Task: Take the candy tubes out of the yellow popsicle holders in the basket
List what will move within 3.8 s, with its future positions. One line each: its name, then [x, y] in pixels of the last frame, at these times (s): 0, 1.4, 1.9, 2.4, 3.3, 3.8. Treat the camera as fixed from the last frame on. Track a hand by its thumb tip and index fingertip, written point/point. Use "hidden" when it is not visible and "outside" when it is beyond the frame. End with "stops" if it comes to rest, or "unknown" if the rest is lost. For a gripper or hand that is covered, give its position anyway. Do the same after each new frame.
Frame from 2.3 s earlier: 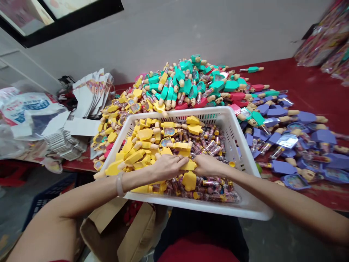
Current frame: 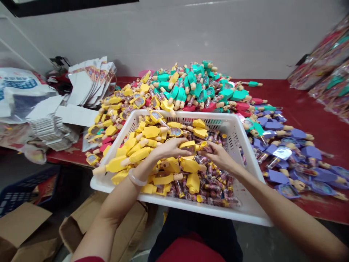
yellow popsicle holder: [187, 146] [185, 167] [188, 176] [186, 168] [191, 168] [165, 99]
clear candy tube with yellow cap: [205, 147] [201, 167] [201, 167] [200, 167] [207, 172] [178, 95]
left hand: [193, 154]/[190, 149] [192, 168]/[188, 172] [191, 181]/[189, 181] [193, 181]/[185, 177] [187, 172]/[191, 165] [162, 110]/[159, 99]
right hand: [200, 152]/[199, 149] [207, 176]/[200, 161] unknown

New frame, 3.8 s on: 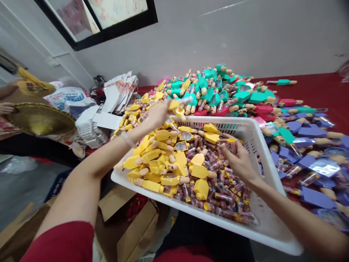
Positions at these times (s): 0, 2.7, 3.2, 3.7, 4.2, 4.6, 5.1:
pair of yellow popsicle holders: hidden hidden [196, 143] [194, 141] [192, 139] [189, 135] [191, 138]
clear candy tube with yellow cap: [229, 146] [208, 151] [208, 155] [205, 152] [203, 149] [204, 149] [205, 152]
right hand: [218, 148]/[218, 141] [200, 153]/[202, 147] [201, 154]/[205, 156] [198, 153]/[203, 151] [198, 153]/[202, 155] [221, 141]/[223, 140] [218, 140]/[221, 134]

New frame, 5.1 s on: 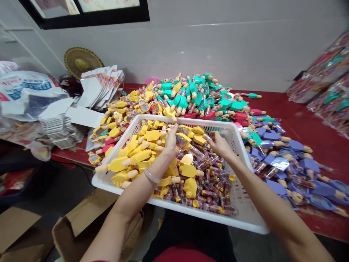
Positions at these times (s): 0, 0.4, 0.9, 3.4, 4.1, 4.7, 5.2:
pair of yellow popsicle holders: [183, 138] [188, 140] [187, 144] hidden hidden hidden hidden
clear candy tube with yellow cap: [196, 151] [200, 156] [198, 159] hidden hidden hidden hidden
clear candy tube with yellow cap: [209, 139] [203, 141] [202, 142] hidden hidden hidden hidden
left hand: [179, 121]/[179, 128] [193, 126]/[187, 130] [192, 128]/[187, 135] unknown
right hand: [206, 140]/[209, 135] [201, 142]/[199, 134] [200, 144]/[198, 138] unknown

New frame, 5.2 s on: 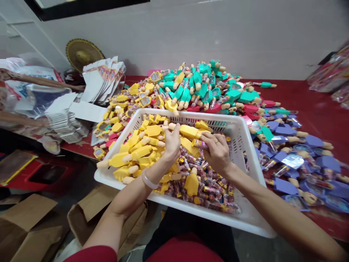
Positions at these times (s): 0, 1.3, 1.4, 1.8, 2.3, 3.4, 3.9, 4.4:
pair of yellow popsicle holders: [189, 138] [186, 135] [181, 131] [176, 129] [179, 134] [181, 137] [179, 133] hidden
clear candy tube with yellow cap: [207, 137] [202, 141] [197, 135] [192, 127] [195, 138] [198, 141] [197, 135] hidden
clear candy tube with yellow cap: [201, 144] [211, 133] [215, 129] [195, 145] [192, 150] [193, 151] [192, 148] [194, 149]
left hand: [179, 121]/[177, 127] [178, 117]/[174, 120] [171, 114]/[169, 119] [162, 114]/[163, 120] [169, 119]/[169, 125] [172, 122]/[173, 127] [167, 120]/[168, 125] unknown
right hand: [206, 144]/[199, 138] [203, 135]/[201, 140] [204, 134]/[205, 138] [191, 147]/[194, 143] [190, 151]/[191, 145] [188, 154]/[191, 152] [186, 152]/[191, 148] [185, 152]/[193, 152]

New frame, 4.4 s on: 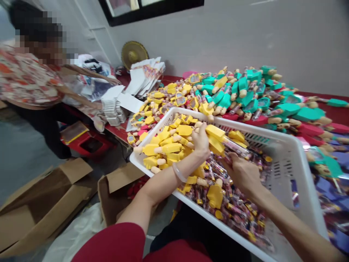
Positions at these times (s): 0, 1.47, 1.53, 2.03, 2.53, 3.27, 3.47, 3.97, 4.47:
yellow popsicle holder: [238, 145] [238, 145] [238, 145] [237, 147] [225, 145] [231, 154] [232, 163] [220, 173] [217, 163]
clear candy tube with yellow cap: hidden hidden hidden hidden [239, 148] [243, 157] [243, 167] [233, 178] [228, 170]
right hand: [219, 159]/[225, 161] [262, 142]/[263, 140] [270, 143]/[270, 140] [244, 160]/[245, 158] [242, 155]/[241, 149] [238, 160]/[238, 160] [237, 168]/[238, 169] [230, 174]/[231, 174] [224, 171]/[224, 166]

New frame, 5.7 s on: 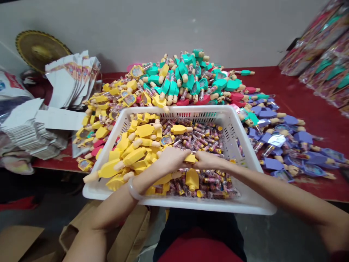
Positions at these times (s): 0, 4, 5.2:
yellow popsicle holder: [178, 130] [178, 130] [189, 138]
right hand: [192, 165]/[193, 164] [208, 132]/[206, 123] [195, 150]/[199, 146]

